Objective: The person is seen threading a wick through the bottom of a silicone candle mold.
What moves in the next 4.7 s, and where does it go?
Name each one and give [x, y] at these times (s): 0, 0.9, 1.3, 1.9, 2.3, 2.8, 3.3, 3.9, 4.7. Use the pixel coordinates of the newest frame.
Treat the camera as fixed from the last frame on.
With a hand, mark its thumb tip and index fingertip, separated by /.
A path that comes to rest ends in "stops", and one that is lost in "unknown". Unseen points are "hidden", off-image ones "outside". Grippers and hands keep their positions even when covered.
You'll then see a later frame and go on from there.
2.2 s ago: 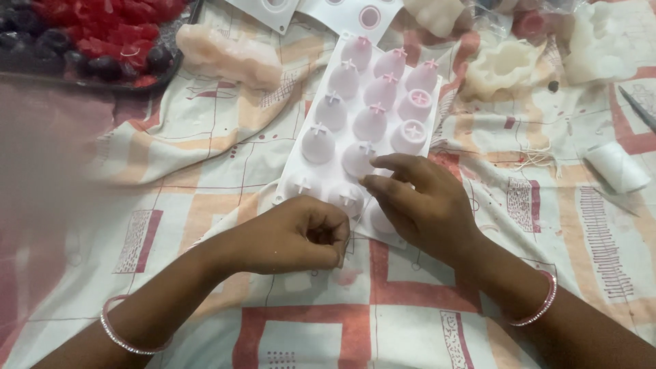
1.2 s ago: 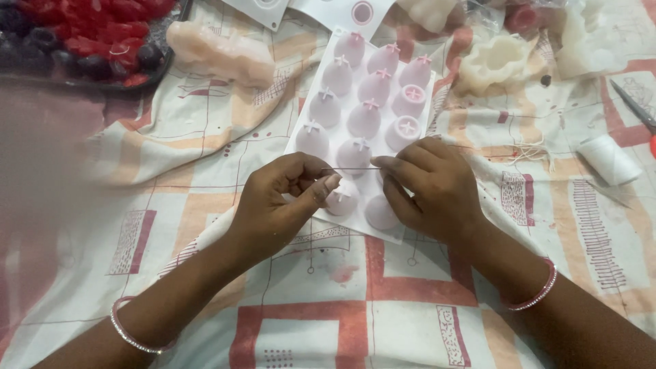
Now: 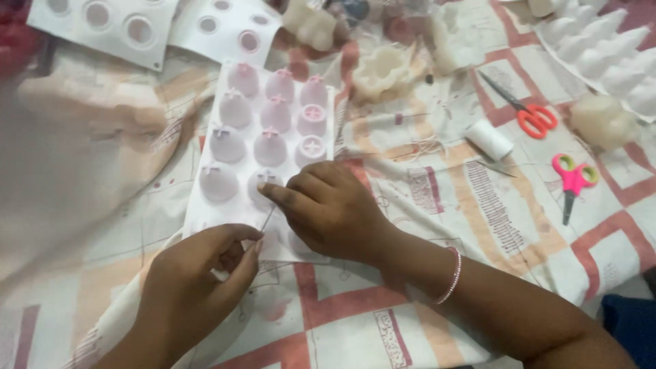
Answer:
long metal needle: [268, 219] [276, 206] [297, 195] [327, 179] [318, 164] [314, 163] stops
short white wick: hidden hidden [400, 124] [357, 169] [353, 181] [346, 174] [355, 157] [344, 181] [333, 183]
left hand: [257, 253]/[254, 237] [283, 234]/[287, 222] [325, 181]/[333, 178] [341, 183]/[343, 164] [334, 176]/[338, 177] stops
right hand: [285, 203]/[265, 188] [417, 142]/[413, 140] [391, 130]/[389, 131] [371, 154]/[361, 156] [365, 167]/[356, 167] [353, 182]/[334, 163] [383, 156]/[379, 155] [351, 188]/[345, 191] [343, 187]/[336, 182]

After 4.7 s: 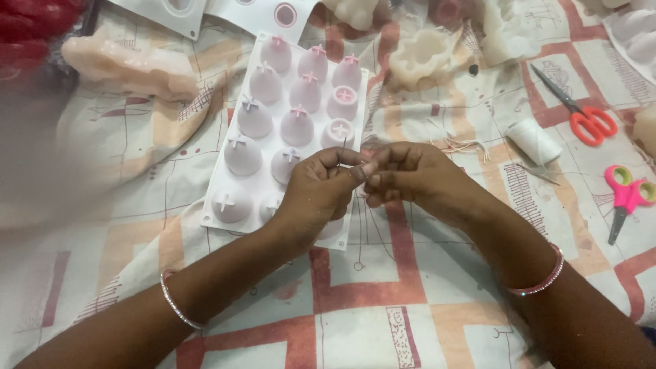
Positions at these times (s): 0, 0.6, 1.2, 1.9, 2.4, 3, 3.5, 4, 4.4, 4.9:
long metal needle: [343, 150] [342, 148] [343, 148] [348, 148] hidden hidden hidden hidden [370, 177] [368, 177]
short white wick: [366, 172] [368, 166] [370, 163] [367, 176] [383, 179] [378, 171] [372, 163] [393, 164] [372, 173] [368, 172]
left hand: [365, 167]/[367, 166] [354, 161]/[350, 174] [357, 161]/[358, 169] [348, 157]/[358, 166] [363, 165]/[369, 175] [366, 170]/[364, 177] [350, 158]/[364, 171] [372, 181]/[377, 174] [368, 185]/[375, 180] [367, 187]/[373, 182]
right hand: [376, 178]/[368, 171] [377, 171]/[371, 166] [379, 168]/[375, 165] [376, 168]/[366, 162] [389, 156]/[385, 151] [379, 175]/[369, 150] [379, 168]/[373, 164] [402, 156]/[407, 150] [376, 182]/[385, 178] [374, 182]/[379, 176]

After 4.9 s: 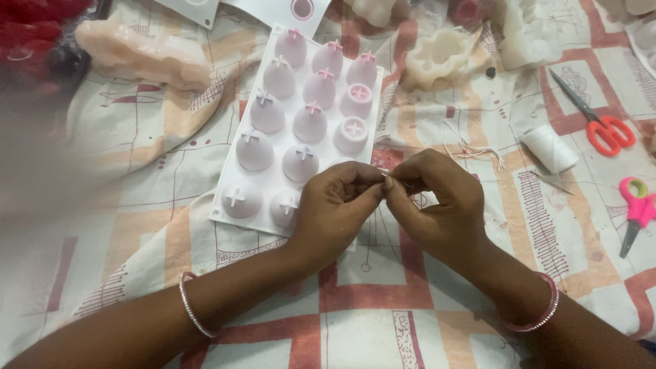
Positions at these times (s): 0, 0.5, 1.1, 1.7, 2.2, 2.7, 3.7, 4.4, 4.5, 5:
white silicone mold with fifteen cone cavities: [308, 129] [308, 129] [308, 129] [308, 129] [308, 129] [308, 129] [316, 137] [326, 142] stops
long metal needle: [383, 177] hidden hidden [390, 201] [379, 197] [381, 186] [406, 147] [410, 145] [407, 146] [404, 146]
short white wick: [384, 172] [384, 174] [380, 174] [392, 172] [360, 185] [383, 163] [454, 131] [453, 129] [449, 131] [445, 133]
left hand: [382, 187]/[387, 182] [382, 188]/[388, 183] [381, 187]/[386, 185] [383, 185]/[387, 170] [377, 179]/[370, 166] [368, 177]/[360, 142] [372, 181]/[357, 182] [355, 248]/[352, 202] [321, 246]/[311, 200] [288, 231]/[272, 201]
right hand: [389, 182]/[396, 177] [390, 184]/[395, 178] [386, 184]/[392, 175] [405, 173]/[400, 173] [383, 187]/[374, 188] [394, 169]/[382, 168] [431, 133]/[425, 134] [435, 131]/[432, 136] [432, 134]/[429, 137] [424, 135]/[426, 143]

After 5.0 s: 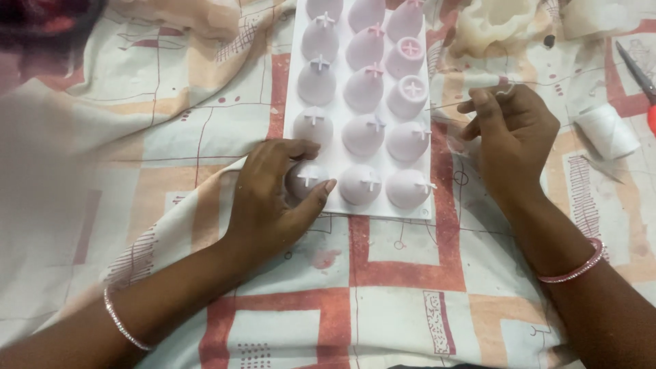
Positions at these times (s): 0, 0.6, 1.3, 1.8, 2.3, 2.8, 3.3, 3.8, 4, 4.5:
long metal needle: [454, 105] [472, 94] [471, 106] [463, 110] [463, 107] [452, 111] [452, 113] [448, 115] stops
short white wick: [504, 92] [535, 90] hidden hidden hidden [491, 138] [489, 139] [486, 141] [485, 143] hidden
left hand: [327, 185]/[313, 152] [321, 184]/[322, 147] [320, 180]/[323, 155] stops
right hand: [480, 93]/[480, 103] [501, 90]/[492, 104] [493, 124]/[504, 118] [477, 129]/[491, 121] [480, 124]/[491, 120] [469, 123]/[478, 123] [463, 124]/[474, 126] [458, 128]/[469, 129] stops

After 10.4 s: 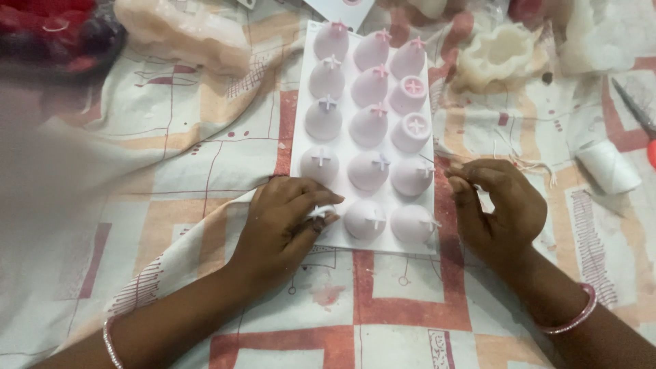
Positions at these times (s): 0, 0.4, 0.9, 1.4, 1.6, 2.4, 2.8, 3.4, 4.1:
long metal needle: [439, 164] [375, 197] [349, 216] [348, 219] [344, 221] [341, 218] [340, 221] [346, 205] hidden
short white wick: hidden [498, 199] [415, 231] [417, 259] [406, 255] [401, 253] [392, 249] [380, 214] [408, 159]
left hand: [326, 222]/[336, 204] [344, 219]/[343, 195] [334, 221]/[344, 195] [334, 220]/[345, 193] [335, 219]/[346, 193] [335, 219]/[343, 193] [339, 223]/[346, 195] [345, 238]/[332, 184] [319, 219]/[309, 210]
right hand: [451, 175]/[465, 177] [444, 188]/[424, 181] [386, 218]/[383, 211] [384, 228]/[381, 220] [373, 228]/[374, 222] [369, 226]/[372, 221] [363, 223]/[365, 221] [358, 202]/[357, 196] [390, 162]/[376, 174]

